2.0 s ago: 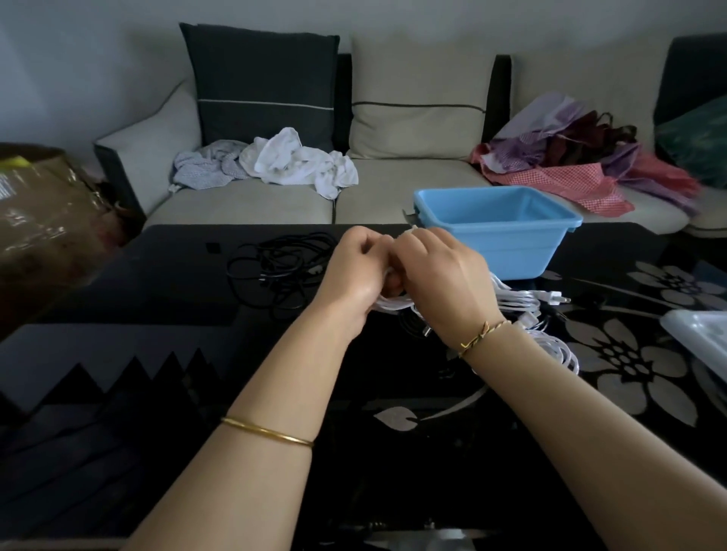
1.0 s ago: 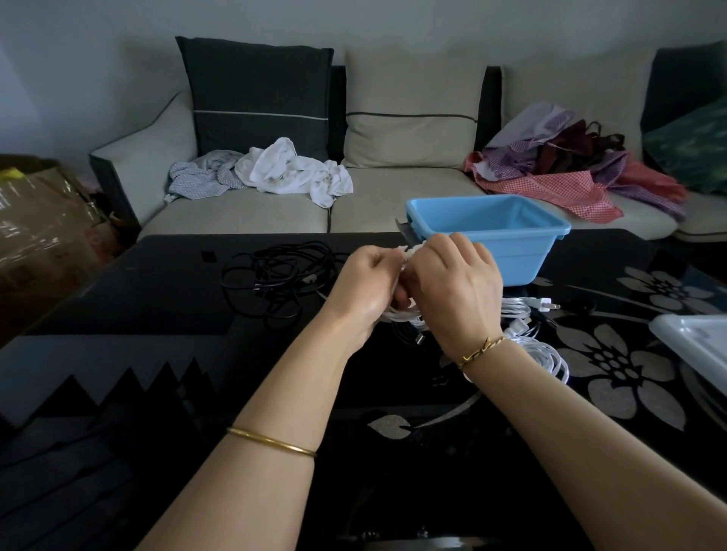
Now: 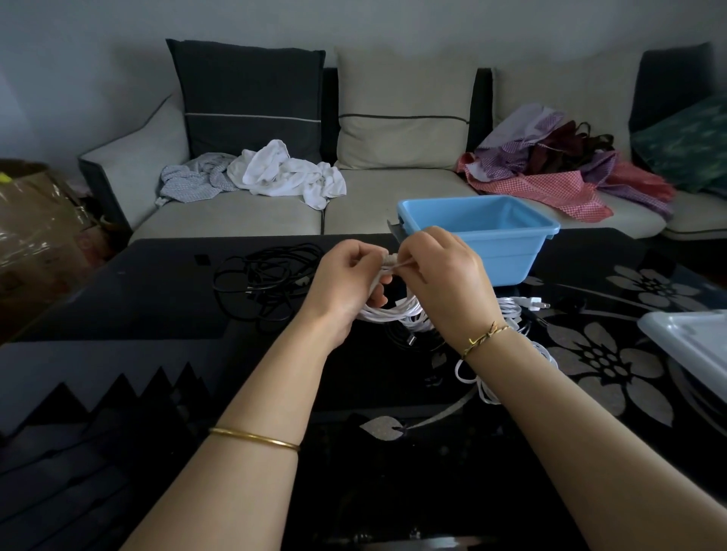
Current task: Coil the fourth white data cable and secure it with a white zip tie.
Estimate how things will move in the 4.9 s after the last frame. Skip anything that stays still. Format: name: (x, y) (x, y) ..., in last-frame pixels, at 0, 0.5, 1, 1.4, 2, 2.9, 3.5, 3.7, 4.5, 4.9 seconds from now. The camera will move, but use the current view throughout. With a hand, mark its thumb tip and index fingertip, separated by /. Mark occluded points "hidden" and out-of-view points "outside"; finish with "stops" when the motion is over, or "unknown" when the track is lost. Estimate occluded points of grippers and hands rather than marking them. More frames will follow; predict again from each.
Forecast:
coiled white data cable: (393, 299) (392, 298) (383, 293) (382, 294) (377, 290) (403, 305) (408, 301) (413, 302) (413, 310) (409, 313)
white zip tie: (396, 265) (382, 262) (373, 260) (372, 261) (380, 264) (394, 269) (392, 262) (395, 263) (387, 272) (385, 277)
left hand: (377, 258)/(388, 260) (365, 243)/(381, 257) (359, 255)/(373, 255) (356, 253)/(370, 259) (352, 251)/(355, 258) (383, 263)/(387, 267) (381, 260)/(368, 230) (379, 260)/(383, 230) (398, 272)/(380, 226) (394, 284)/(391, 235)
right hand: (405, 266)/(409, 263) (404, 265)/(400, 262) (399, 278)/(388, 274) (400, 275)/(388, 271) (384, 289)/(371, 288) (397, 252)/(395, 247) (395, 246)/(390, 246) (391, 248)/(389, 245) (388, 257)/(387, 255) (384, 265)/(392, 274)

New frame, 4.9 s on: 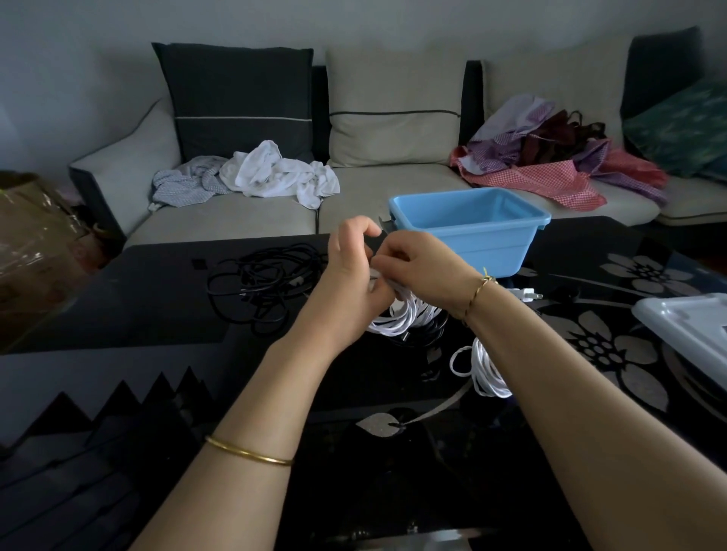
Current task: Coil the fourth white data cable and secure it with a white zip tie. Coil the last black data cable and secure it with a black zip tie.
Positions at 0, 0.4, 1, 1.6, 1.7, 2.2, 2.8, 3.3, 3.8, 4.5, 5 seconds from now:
coiled white data cable: (399, 309) (386, 316) (330, 293) (400, 302) stops
black data cable: (267, 281) (267, 281) (266, 277) (246, 289) (240, 293) (206, 313) (225, 314) (262, 296) (265, 309) (237, 322) (229, 314)
left hand: (384, 280)/(378, 232) (390, 293)/(377, 233) (267, 325)/(276, 305) (203, 312)/(216, 313) (170, 317)/(185, 309) (87, 350)/(82, 342) (172, 288)/(176, 248) (256, 273)/(238, 231) (248, 260)/(258, 257) (268, 230)/(288, 226) (193, 205)/(210, 205)
right hand: (374, 261)/(381, 271) (373, 273)/(379, 287) (357, 272)/(361, 283) (351, 275)/(340, 263) (334, 277)/(322, 267) (312, 307)/(317, 304) (318, 302)/(308, 299) (319, 260)/(302, 250) (329, 254)/(321, 241) (282, 226)/(277, 214) (264, 286)/(248, 274)

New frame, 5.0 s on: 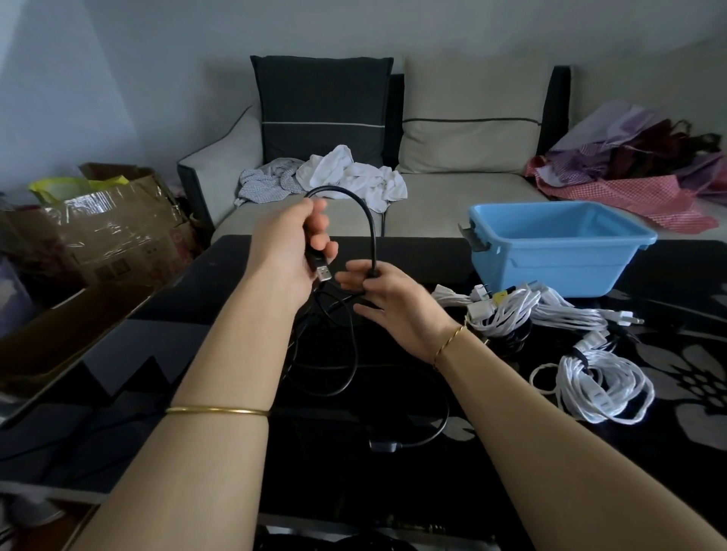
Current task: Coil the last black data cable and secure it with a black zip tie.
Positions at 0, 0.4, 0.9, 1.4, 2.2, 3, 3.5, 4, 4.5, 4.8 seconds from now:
black data cable: (338, 301) (334, 302) (331, 314) (336, 332) (361, 325) (356, 321) (371, 306) (299, 276) (312, 293) (321, 293)
left hand: (309, 201)/(326, 203) (306, 184)/(313, 174) (308, 174)/(297, 147) (290, 211)/(272, 173) (374, 238)/(400, 262) (340, 231)/(348, 224) (370, 236)/(396, 273) (285, 188)/(331, 192) (281, 221)/(286, 248) (323, 258)/(337, 288)
right hand: (362, 280)/(345, 267) (359, 266)/(333, 275) (351, 304)/(349, 302) (363, 302)/(365, 311) (413, 221)/(401, 229) (368, 306)/(378, 311) (387, 238)/(388, 232) (311, 301)/(295, 310) (336, 276)/(326, 277) (344, 244)/(344, 242)

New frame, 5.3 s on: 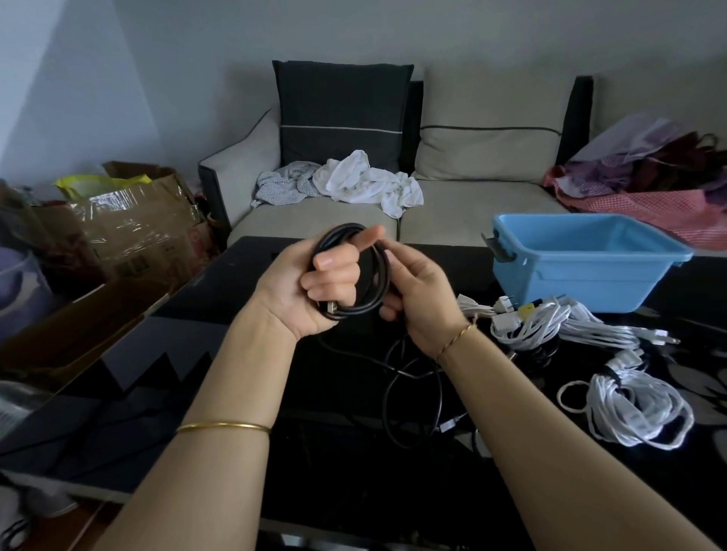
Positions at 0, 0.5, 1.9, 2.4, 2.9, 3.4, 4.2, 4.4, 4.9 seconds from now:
black data cable: (349, 273) (307, 259) (300, 265) (355, 290) (359, 263) (359, 271) (351, 299) (365, 301) (377, 290)
left hand: (365, 247)/(403, 244) (289, 214)/(313, 221) (278, 217)/(311, 224) (372, 248)/(389, 289) (362, 215)/(404, 222) (362, 221)/(400, 233) (368, 249)/(375, 284) (390, 254)/(401, 300) (400, 245)/(428, 295)
right hand: (382, 250)/(365, 239) (322, 340)/(321, 352) (325, 339)/(328, 351) (398, 240)/(392, 236) (381, 270)/(367, 273) (402, 280)/(396, 282) (418, 227)/(411, 255) (429, 211)/(416, 236) (448, 210)/(434, 236)

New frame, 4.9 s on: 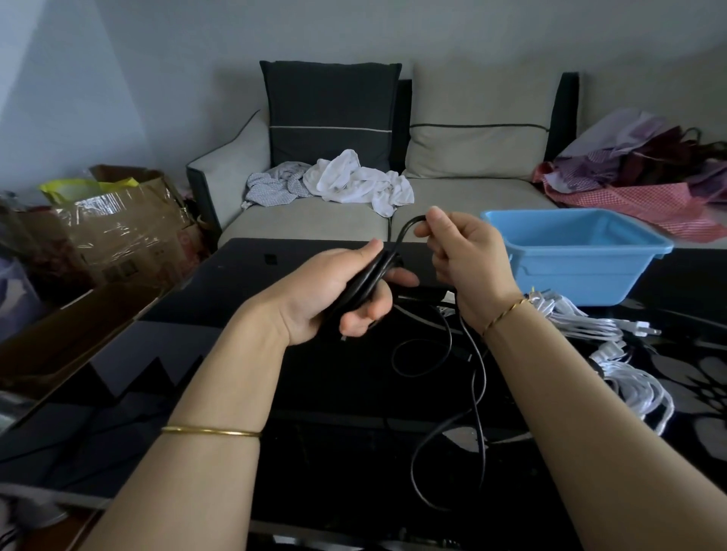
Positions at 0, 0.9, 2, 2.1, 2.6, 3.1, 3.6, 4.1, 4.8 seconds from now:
black data cable: (361, 289) (321, 260) (324, 299) (324, 291) (316, 265) (323, 248) (295, 254) (349, 290) (340, 268)
left hand: (382, 243)/(412, 293) (305, 207)/(335, 234) (358, 271)/(356, 297) (347, 247)/(351, 271) (335, 214)/(343, 238) (315, 187)/(347, 193) (294, 208)/(308, 227) (383, 242)/(382, 281) (341, 213)/(375, 231)
right hand: (430, 208)/(416, 234) (339, 369)/(333, 370) (402, 283)/(399, 264) (405, 291)/(400, 272) (378, 281)/(373, 265) (361, 309)/(345, 306) (311, 317)/(327, 361) (392, 242)/(390, 261) (386, 271)/(379, 302)

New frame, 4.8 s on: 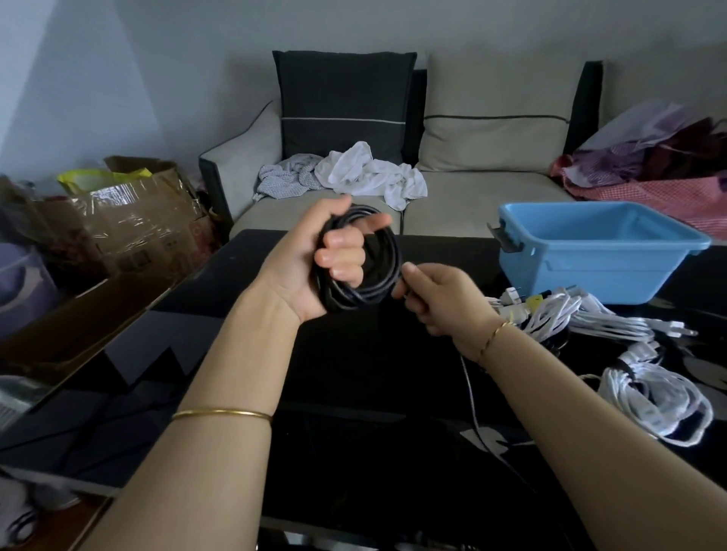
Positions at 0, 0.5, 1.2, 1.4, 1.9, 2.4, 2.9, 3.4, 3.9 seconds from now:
black data cable: (357, 259) (334, 263) (379, 270) (366, 250) (364, 280) (432, 315) (551, 334) (645, 340) (624, 313)
left hand: (359, 200)/(395, 219) (349, 223)/(354, 245) (386, 205)/(420, 237) (351, 180)/(387, 198) (385, 248)/(384, 283) (426, 206)/(473, 276) (572, 249)/(576, 309) (670, 261)/(660, 295) (628, 250)/(609, 262)
right hand: (403, 263)/(395, 295) (367, 333)/(380, 342) (422, 245)/(419, 271) (393, 281)/(389, 300) (375, 316)/(383, 320) (427, 268)/(450, 261) (554, 272)/(575, 280) (653, 268)/(675, 280) (708, 344)/(708, 325)

